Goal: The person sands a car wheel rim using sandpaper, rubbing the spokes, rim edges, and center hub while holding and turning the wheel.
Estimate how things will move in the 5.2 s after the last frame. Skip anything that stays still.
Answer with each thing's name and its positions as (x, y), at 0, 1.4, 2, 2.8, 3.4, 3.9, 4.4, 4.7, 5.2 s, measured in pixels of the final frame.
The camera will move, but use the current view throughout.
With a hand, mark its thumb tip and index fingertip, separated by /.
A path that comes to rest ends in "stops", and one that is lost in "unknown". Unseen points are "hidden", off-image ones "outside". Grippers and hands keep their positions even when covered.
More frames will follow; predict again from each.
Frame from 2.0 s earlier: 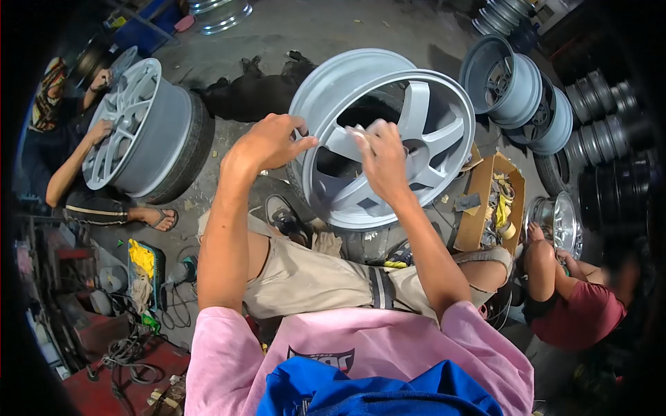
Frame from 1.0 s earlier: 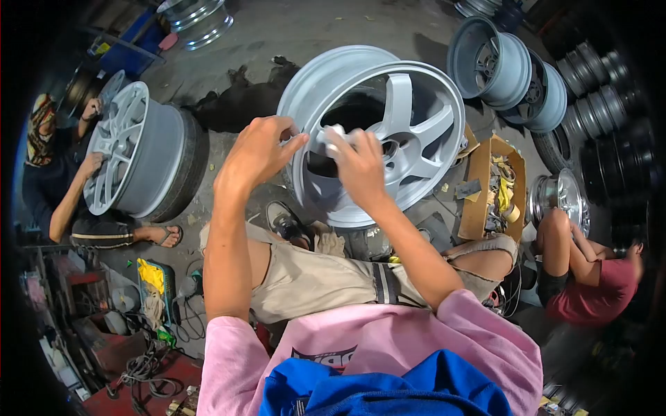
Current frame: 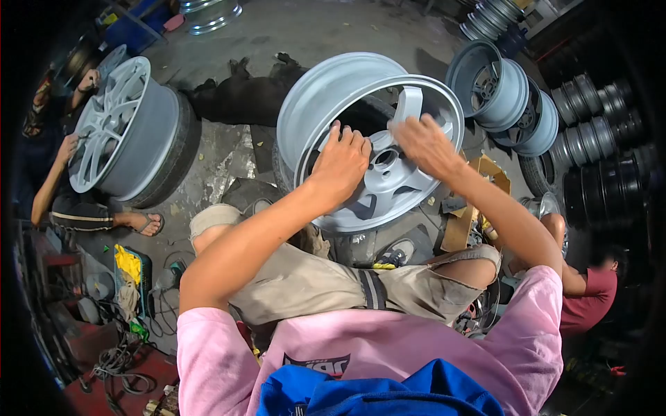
grey six-spoke wheel rim: (371, 142) (368, 141) (371, 145) (373, 149) (384, 151) (390, 156) stops
small folded piece of sandpaper: (394, 126) (401, 108) (397, 135) (435, 173) (422, 169) (401, 195) (409, 136) (389, 145) (392, 141)
left hand: (359, 167)/(364, 137) (364, 172)/(351, 152) (363, 189)/(351, 173) (307, 208)/(286, 214) (326, 181)/(309, 183) (391, 103)/(375, 91) (349, 141)/(327, 122) (352, 130)/(326, 123) (362, 130)/(338, 119)
right hand: (408, 140)/(395, 120) (411, 127)/(397, 104) (413, 146)/(394, 124) (441, 166)/(437, 165) (425, 168)/(417, 166) (401, 191)/(395, 198) (416, 152)/(413, 134) (393, 150)/(382, 152) (392, 139)/(394, 147)

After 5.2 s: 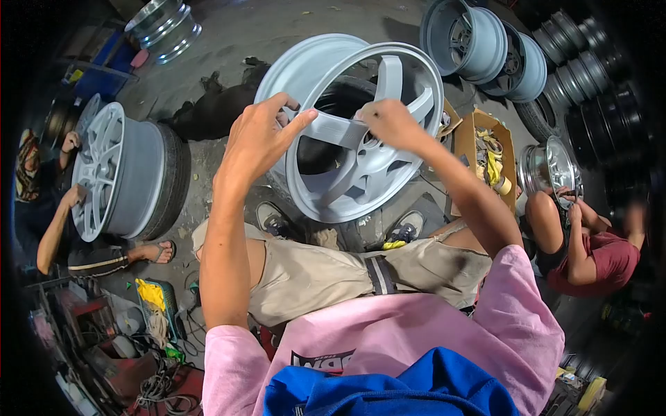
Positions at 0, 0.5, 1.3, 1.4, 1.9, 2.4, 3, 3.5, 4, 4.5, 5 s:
grey six-spoke wheel rim: (351, 128) (342, 129) (336, 128) (335, 127) (331, 127) (334, 126) (341, 123) (343, 125) (344, 127) (348, 126) (362, 125)
small folded piece of sandpaper: (361, 116) (371, 109) (375, 80) (376, 70) (382, 70) (374, 81) (379, 78) (373, 117) (383, 60) (373, 114) (370, 123)
left hand: (313, 115)/(291, 110) (312, 117)/(290, 111) (310, 116)/(289, 109) (313, 114)/(291, 107) (307, 119)/(289, 113) (303, 115)/(288, 109) (308, 113)/(289, 115) (313, 110)/(293, 113) (312, 110)/(288, 113) (307, 113)/(293, 112) (307, 99)/(293, 103)
right hand: (360, 115)/(366, 121) (380, 117)/(372, 107) (395, 96)/(376, 78) (397, 88)/(373, 65) (402, 87)/(378, 67) (395, 93)/(372, 77) (399, 92)/(372, 74) (386, 133)/(370, 114) (405, 77)/(375, 53) (373, 124)/(365, 112) (369, 132)/(365, 126)

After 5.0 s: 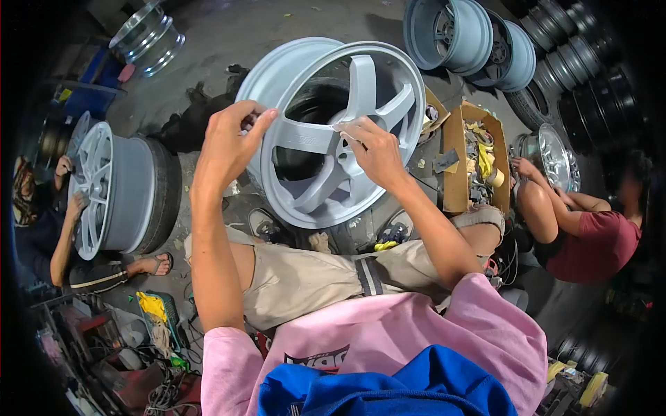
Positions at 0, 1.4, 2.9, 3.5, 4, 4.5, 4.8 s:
small folded piece of sandpaper: (344, 128) (302, 104) (345, 135) (352, 78) (339, 116) (338, 116) (340, 92)
left hand: (273, 112)/(261, 117) (277, 108)/(262, 116) (286, 103)/(285, 103) (328, 158)/(323, 139) (330, 164)/(321, 152) (332, 158)/(324, 151) (328, 152)/(318, 146)
right hand: (344, 137)/(340, 131) (298, 109)/(294, 105) (348, 145)/(342, 134) (367, 92)/(352, 79) (343, 126)/(345, 124) (349, 129)/(349, 125) (345, 107)/(340, 103)

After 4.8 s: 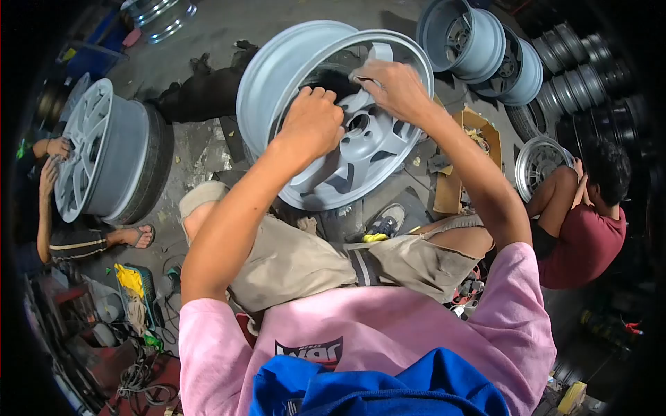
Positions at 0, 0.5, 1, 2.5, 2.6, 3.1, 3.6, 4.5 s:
grey six-spoke wheel rim: (336, 115) (340, 114) (345, 114) (361, 112) (359, 113) (346, 117) (339, 120) (354, 117)
small folded piece of sandpaper: (359, 76) (349, 98) (343, 98) (392, 106) (395, 105) (399, 159) (363, 184) (339, 189)
left hand: (339, 133)/(329, 125) (339, 132)/(328, 127) (340, 134)/(328, 129) (381, 116)/(367, 114) (384, 100)/(373, 105) (261, 62)/(262, 84) (286, 180)/(263, 193) (333, 64)/(297, 71)
right hand: (362, 91)/(356, 87) (354, 102)/(348, 102) (347, 105)/(346, 104) (391, 102)/(382, 107) (399, 96)/(385, 100) (400, 160)/(396, 157) (361, 182)/(362, 184) (343, 185)/(335, 188)

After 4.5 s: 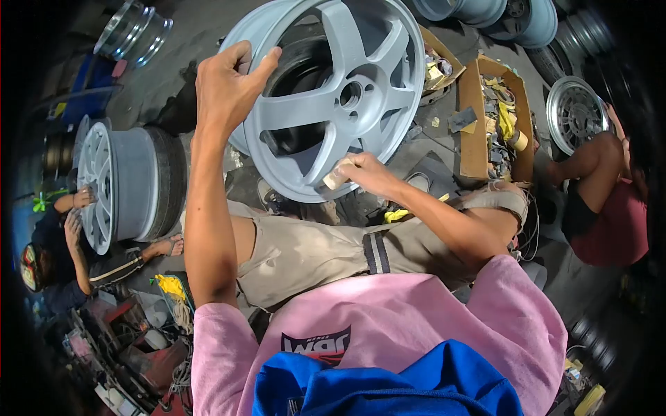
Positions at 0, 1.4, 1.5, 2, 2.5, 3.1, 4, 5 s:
small folded piece of sandpaper: (337, 176) (364, 159) (359, 156) (361, 183) (368, 144) (375, 115) (350, 127) (372, 99)
left hand: (273, 53)/(235, 76) (205, 65)/(206, 73) (206, 60)/(207, 69) (213, 55)/(214, 62) (207, 68)/(218, 88) (212, 50)/(218, 77) (211, 49)/(219, 73) (212, 49)/(222, 71)
right hand: (339, 171)/(334, 175) (363, 160)/(363, 156) (359, 157)/(353, 154) (364, 188)/(364, 181) (366, 150)/(371, 153) (383, 126)/(373, 114) (358, 135)/(349, 131) (381, 107)/(369, 102)

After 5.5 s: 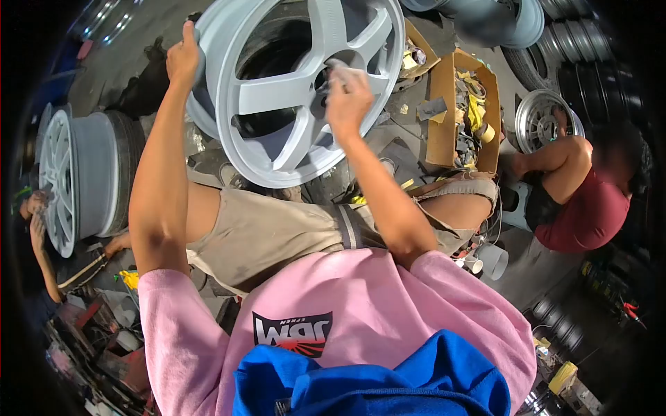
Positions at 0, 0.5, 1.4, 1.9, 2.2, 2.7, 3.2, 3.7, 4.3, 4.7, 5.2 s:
grey six-spoke wheel rim: (301, 83) (297, 83) (298, 80) (298, 82) (298, 83) (297, 84) (293, 85) (289, 85) (292, 87) (292, 91) (285, 92)
small folded piece of sandpaper: (336, 73) (344, 73) (369, 70) (362, 133) (347, 139) (360, 132) (353, 127) (338, 101) (328, 115) (339, 106) (341, 103)
left hand: (189, 22)/(191, 43) (189, 22)/(188, 46) (190, 22)/(191, 45) (198, 16)/(188, 29) (273, 11)/outside (255, 17)/outside (256, 14)/(253, 6) (258, 15)/(251, 11) (260, 16)/(250, 13) (259, 15)/(253, 12) (253, 15)/(250, 14)
right hand: (337, 76)/(338, 69) (343, 84)/(339, 74) (377, 81)/(359, 67) (363, 142)/(358, 137) (342, 142)/(340, 138) (360, 131)/(355, 133) (348, 130)/(352, 130) (348, 109)/(339, 100) (338, 121)/(328, 119) (349, 113)/(340, 108) (350, 110)/(343, 104)

